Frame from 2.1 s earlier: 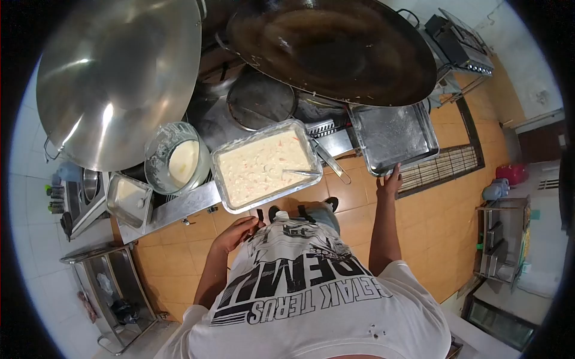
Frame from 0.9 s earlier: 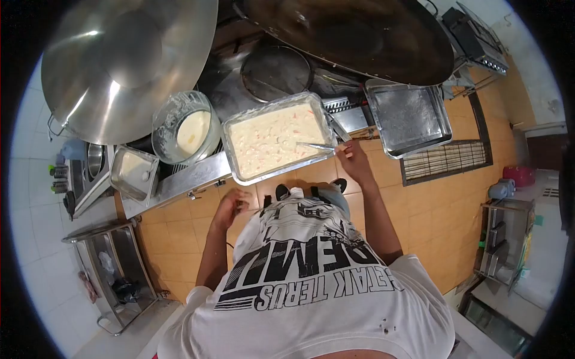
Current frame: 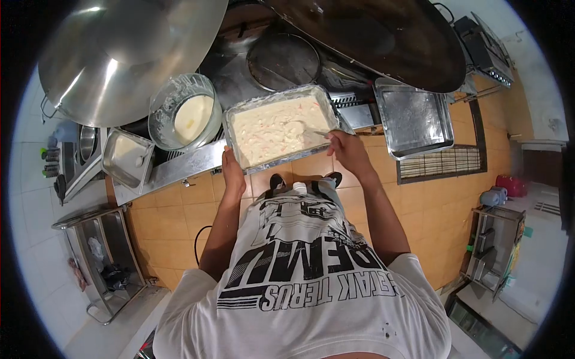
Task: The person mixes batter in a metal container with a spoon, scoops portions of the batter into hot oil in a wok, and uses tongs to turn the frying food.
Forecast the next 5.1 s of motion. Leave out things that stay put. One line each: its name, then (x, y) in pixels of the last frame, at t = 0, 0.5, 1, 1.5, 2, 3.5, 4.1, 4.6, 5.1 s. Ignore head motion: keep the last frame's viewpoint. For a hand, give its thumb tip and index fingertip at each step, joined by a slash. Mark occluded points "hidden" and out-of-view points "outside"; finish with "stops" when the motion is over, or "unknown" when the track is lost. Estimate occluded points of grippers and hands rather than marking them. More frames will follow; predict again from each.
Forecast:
rectangular metal pan of batter: (281, 128) (282, 128) (279, 129) (280, 129) (280, 129) (280, 130) (280, 132) (285, 139) (290, 152)
metal spoon: (314, 132) (303, 138) (308, 114) (329, 125) (323, 139) (303, 131) (284, 147) (289, 155) (293, 163)
left hand: (225, 148)/(237, 146) (224, 148)/(233, 144) (226, 147)/(237, 144) (224, 145)/(237, 142) (228, 144)/(238, 141) (228, 146)/(239, 142) (228, 148)/(239, 144) (224, 165)/(234, 158) (230, 166)/(242, 162)
right hand: (331, 139)/(328, 136) (317, 149)/(308, 139) (321, 129)/(314, 119) (342, 142)/(335, 129) (338, 148)/(334, 140) (318, 139)/(314, 132) (303, 147)/(294, 148) (308, 158)/(298, 157) (309, 164)/(308, 164)

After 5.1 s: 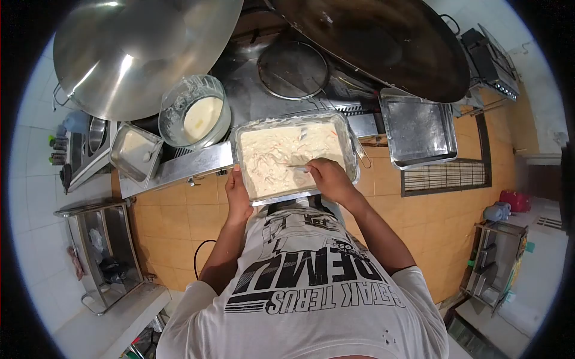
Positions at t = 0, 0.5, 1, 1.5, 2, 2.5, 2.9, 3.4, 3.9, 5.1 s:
rectangular metal pan of batter: (294, 157) (310, 146) (311, 142) (314, 134) (317, 134) (319, 134) (316, 125) (315, 128) (319, 129) (321, 131)
metal spoon: (296, 167) (324, 154) (351, 142) (344, 139) (356, 128) (341, 151) (331, 142) (340, 138) (347, 137) (366, 129)
left hand: (235, 167)/(247, 164) (248, 149)/(260, 147) (248, 145)/(261, 145) (252, 145)/(261, 146) (258, 143)/(264, 148) (259, 140)/(263, 145) (254, 136)/(259, 141) (254, 141)/(259, 146) (260, 139)/(265, 143) (261, 140)/(267, 145)
right hand: (311, 169)/(311, 169) (348, 163)/(346, 161) (374, 150)/(371, 150) (368, 144)/(366, 145) (378, 137)/(376, 133) (357, 158)/(354, 158) (354, 144)/(351, 144) (364, 143)/(361, 141) (374, 144)/(370, 142) (386, 140)/(382, 134)

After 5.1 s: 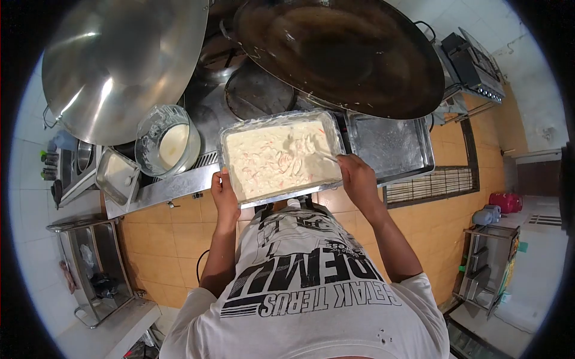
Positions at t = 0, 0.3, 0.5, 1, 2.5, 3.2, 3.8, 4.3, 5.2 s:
rectangular metal pan of batter: (282, 158) (285, 160) (288, 160) (287, 156) (273, 154) (267, 154) (266, 154) (262, 160) (265, 160)
metal spoon: (323, 155) (304, 172) (299, 180) (299, 173) (368, 51) (368, 45) (363, 52) (392, 68) (310, 156)
left hand: (224, 170)/(230, 175) (228, 170)/(234, 175) (230, 170)/(236, 175) (228, 168)/(235, 174) (216, 177)/(222, 182) (209, 183)/(218, 187) (210, 182)/(218, 188) (208, 175)/(213, 182) (214, 164)/(219, 170)
right hand: (345, 165)/(341, 160) (321, 184)/(317, 178) (316, 185)/(313, 183) (319, 177)/(317, 174) (384, 55)/(381, 51) (383, 53)/(380, 50) (374, 57)/(374, 56) (425, 92)/(421, 86) (318, 170)/(316, 158)

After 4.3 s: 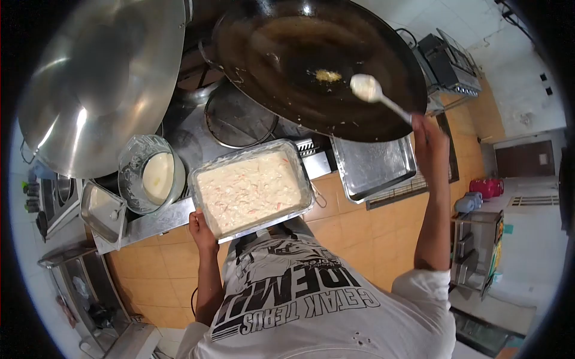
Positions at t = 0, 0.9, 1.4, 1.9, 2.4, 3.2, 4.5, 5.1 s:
metal spoon: (384, 100) (298, 183) (251, 200) (243, 201) (240, 195) (274, 180) (262, 207) (295, 188)
left hand: (198, 211)/(205, 217) (202, 197)/(207, 202) stops
right hand: (415, 126)/(412, 119) (307, 196)/(304, 184) (272, 216)/(262, 202) (263, 216)/(252, 205) (261, 212)/(251, 200) (290, 199)/(283, 187) (279, 223)/(270, 210) (304, 203)/(302, 191)

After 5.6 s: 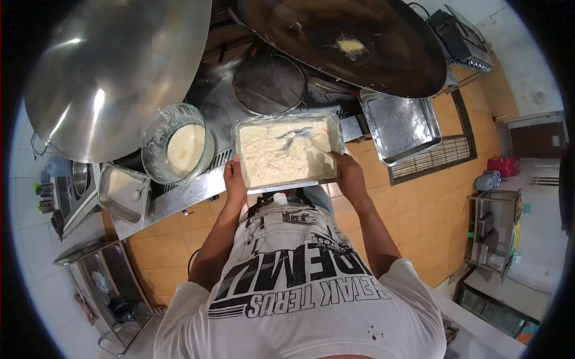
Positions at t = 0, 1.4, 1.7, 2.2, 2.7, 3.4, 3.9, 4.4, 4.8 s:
metal spoon: (323, 151) (303, 172) (291, 166) (293, 160) (303, 158) (280, 179) (279, 169) (310, 134) (310, 142)
left hand: (235, 159)/(242, 166) (236, 157)/(243, 162) (237, 157)/(246, 159) (234, 159)/(244, 160) (235, 159)/(245, 164) (226, 166)/(238, 165) (217, 169)/(230, 168) (218, 166)/(229, 161) (223, 163)/(234, 160)
right hand: (341, 166)/(332, 154) (319, 183)/(313, 176) (306, 171)/(301, 168) (316, 167)/(307, 162) (325, 175)/(316, 162) (300, 181)/(291, 176) (311, 172)/(300, 172) (361, 140)/(344, 138) (347, 144)/(335, 146)

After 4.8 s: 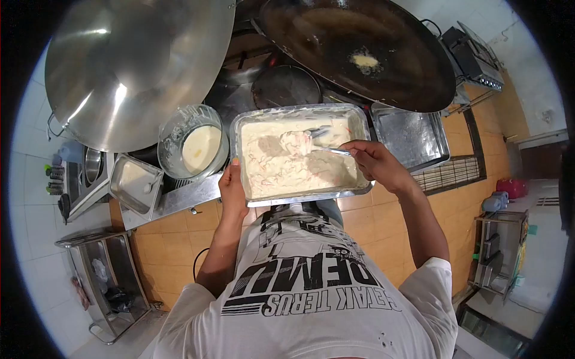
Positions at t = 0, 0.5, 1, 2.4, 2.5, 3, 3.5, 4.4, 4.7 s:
rectangular metal pan of batter: (301, 153) (305, 149) (302, 148) (303, 144) (303, 144) (304, 141) (293, 150) stops
metal spoon: (319, 148) (325, 140) (326, 133) (332, 126) (331, 126) (359, 27) (352, 32) stops
left hand: (236, 162)/(247, 161) (238, 158)/(250, 158) (234, 157)/(246, 155) (236, 152)/(248, 152) (236, 153)/(247, 152) (236, 154)/(247, 153) (232, 175)/(244, 174) (232, 180)/(244, 179) (233, 182)/(246, 181)
right hand: (353, 151)/(342, 153) (359, 144)/(346, 147) (361, 137)/(348, 138) (362, 131)/(351, 133) (362, 131)/(351, 133) (394, 39)/(382, 35) (365, 37)/(363, 35) (361, 39)/(361, 38) (362, 38)/(358, 34)

